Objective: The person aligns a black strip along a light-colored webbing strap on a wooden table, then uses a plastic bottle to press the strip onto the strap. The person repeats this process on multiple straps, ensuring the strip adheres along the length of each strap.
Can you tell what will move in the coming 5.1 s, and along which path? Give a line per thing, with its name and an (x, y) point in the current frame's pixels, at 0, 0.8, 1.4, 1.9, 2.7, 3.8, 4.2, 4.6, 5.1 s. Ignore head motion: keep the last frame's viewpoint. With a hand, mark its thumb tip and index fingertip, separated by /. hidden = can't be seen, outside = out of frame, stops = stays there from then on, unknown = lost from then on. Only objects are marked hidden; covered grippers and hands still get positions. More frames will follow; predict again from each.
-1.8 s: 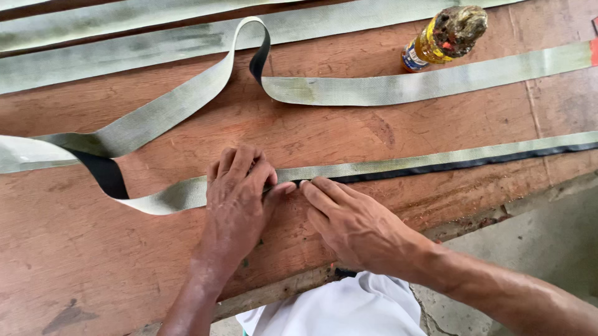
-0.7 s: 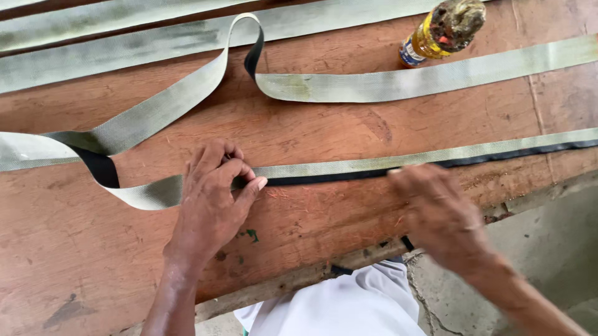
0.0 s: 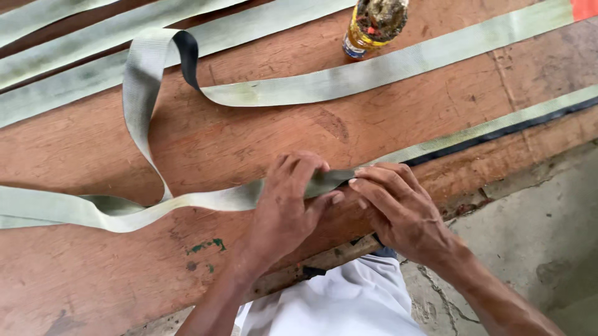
webbing strap with folded black edge: (344, 177) (299, 189) (342, 159) (357, 158) (354, 158) (335, 165) (322, 166) (316, 166) (304, 168)
left hand: (338, 195)/(323, 173) (110, 133)/(75, 104) (164, 214)/(172, 182) (184, 178)/(185, 169) (340, 171)/(330, 171) (325, 176)/(313, 175) (317, 179)/(300, 176) (308, 179)/(295, 179) (289, 182)/(276, 180)
right hand: (354, 200)/(353, 181) (331, 189)/(309, 170) (422, 169)/(413, 151) (470, 152)/(468, 138) (385, 200)/(363, 170) (367, 213)/(344, 176) (357, 217)/(350, 197) (354, 219)/(333, 177) (344, 224)/(332, 202)

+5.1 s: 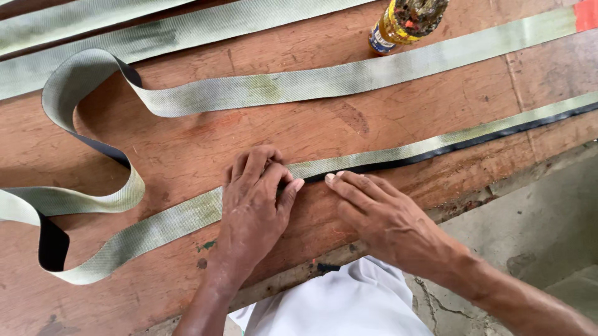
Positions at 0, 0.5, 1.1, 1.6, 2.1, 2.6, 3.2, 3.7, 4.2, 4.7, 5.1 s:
webbing strap with folded black edge: (316, 170) (313, 171) (295, 175) (288, 175) (277, 179) (296, 177) (390, 165) (370, 169) (366, 169) (354, 171) (348, 171)
left hand: (301, 185)/(288, 182) (303, 184)/(289, 188) (280, 191)/(268, 191) (282, 189)/(263, 189) (265, 193)/(252, 193) (258, 192)/(244, 194) (381, 178)/(368, 176) (358, 182)/(346, 182) (357, 181)/(344, 179) (339, 184)/(324, 185) (339, 187)/(324, 186)
right hand: (355, 228)/(344, 206) (343, 225)/(326, 186) (342, 230)/(322, 206) (320, 217)/(299, 190) (328, 223)/(289, 195) (392, 195)/(362, 175) (417, 205)/(403, 192) (400, 211)/(383, 181) (385, 214)/(372, 184) (387, 224)/(373, 197) (381, 217)/(357, 183)

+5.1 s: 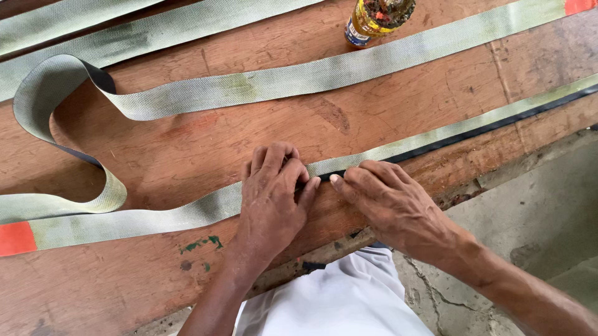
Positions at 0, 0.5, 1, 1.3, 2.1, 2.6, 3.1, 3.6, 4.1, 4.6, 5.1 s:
webbing strap with folded black edge: (327, 168) (316, 172) (311, 169) (301, 173) (297, 173) (280, 179) (270, 181) (263, 184) (292, 179) (394, 156) (376, 158)
left hand: (318, 184)/(302, 183) (300, 186)/(285, 187) (302, 185)/(284, 182) (279, 190)/(266, 189) (276, 193)/(257, 192) (262, 197)/(249, 196) (246, 199)/(228, 198) (235, 203)/(220, 203) (233, 200)/(219, 202) (360, 175)/(348, 173) (341, 180)/(329, 179)
right hand: (365, 212)/(337, 179) (353, 219)/(331, 189) (344, 214)/(322, 190) (339, 217)/(331, 206) (325, 223)/(308, 205) (329, 223)/(291, 195) (302, 230)/(282, 210) (298, 226)/(265, 197) (373, 201)/(352, 186) (448, 178)/(438, 174) (385, 213)/(366, 177)

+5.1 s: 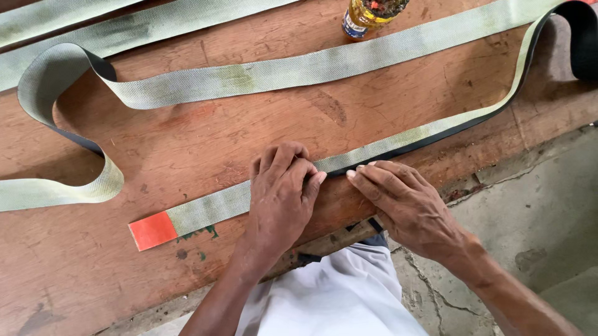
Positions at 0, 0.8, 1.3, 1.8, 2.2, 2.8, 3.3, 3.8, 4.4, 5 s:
webbing strap with folded black edge: (360, 157) (352, 160) (338, 162) (328, 164) (320, 166) (314, 167) (317, 168) (316, 172) (316, 172) (338, 164)
left hand: (324, 178)/(313, 176) (313, 186)/(297, 181) (301, 186)/(288, 185) (281, 188)/(266, 189) (279, 190)/(266, 193) (260, 194)/(248, 194) (263, 194)/(246, 192) (238, 203)/(224, 202) (223, 206)/(209, 208) (218, 210)/(203, 212)
right hand: (368, 212)/(350, 176) (363, 215)/(350, 198) (350, 215)/(325, 181) (335, 221)/(324, 201) (330, 227)/(304, 187) (311, 223)/(304, 206) (308, 225)/(287, 199) (297, 231)/(273, 200) (280, 234)/(253, 205) (322, 216)/(297, 189)

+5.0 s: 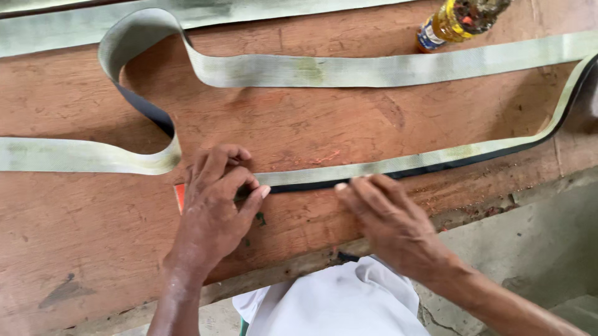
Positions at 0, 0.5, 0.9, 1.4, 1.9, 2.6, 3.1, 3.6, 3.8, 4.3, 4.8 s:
webbing strap with folded black edge: (392, 167) (457, 171) (460, 166) (460, 164) (457, 161) (452, 165) (447, 163) (448, 163) (446, 165) (444, 169) (438, 166)
left hand: (266, 195)/(252, 194) (371, 185)/(358, 184) (353, 187)/(340, 183) (348, 185)/(336, 184) (339, 184)/(323, 182) (330, 184)/(316, 179) (311, 181)/(299, 180) (311, 182)/(295, 178) (300, 186)/(287, 180) (302, 189)/(285, 184) (292, 187)/(281, 184)
right hand: (359, 216)/(342, 186) (544, 168)/(541, 151) (395, 222)/(379, 192) (389, 224)/(371, 187) (371, 223)/(368, 211) (365, 218)/(343, 189) (353, 220)/(344, 199) (343, 226)/(327, 192) (340, 226)/(330, 204) (336, 226)/(316, 189) (334, 229)/(308, 195)

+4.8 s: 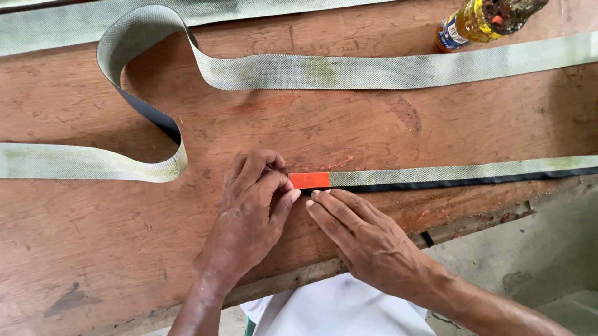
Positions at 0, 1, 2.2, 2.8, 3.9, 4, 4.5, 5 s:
webbing strap with folded black edge: (448, 175) (452, 180) (395, 197) (395, 190) (385, 182) (390, 179) (430, 193) (437, 190)
plastic bottle with yellow label: (485, 21) (485, 21) (485, 21) (485, 21) (485, 21) (485, 21) (485, 21) outside
left hand: (297, 196)/(285, 193) (295, 172)/(286, 165) (300, 221)/(317, 193) (297, 210)/(312, 192) (212, 222)/(200, 163) (297, 219)/(299, 177) (395, 196)/(397, 186) (390, 203)/(394, 195)
right hand: (339, 238)/(313, 203) (382, 228)/(371, 191) (480, 171)/(509, 134) (482, 185)/(500, 146) (517, 171)/(564, 144) (530, 164)/(573, 144) (511, 123)/outside (534, 144)/outside

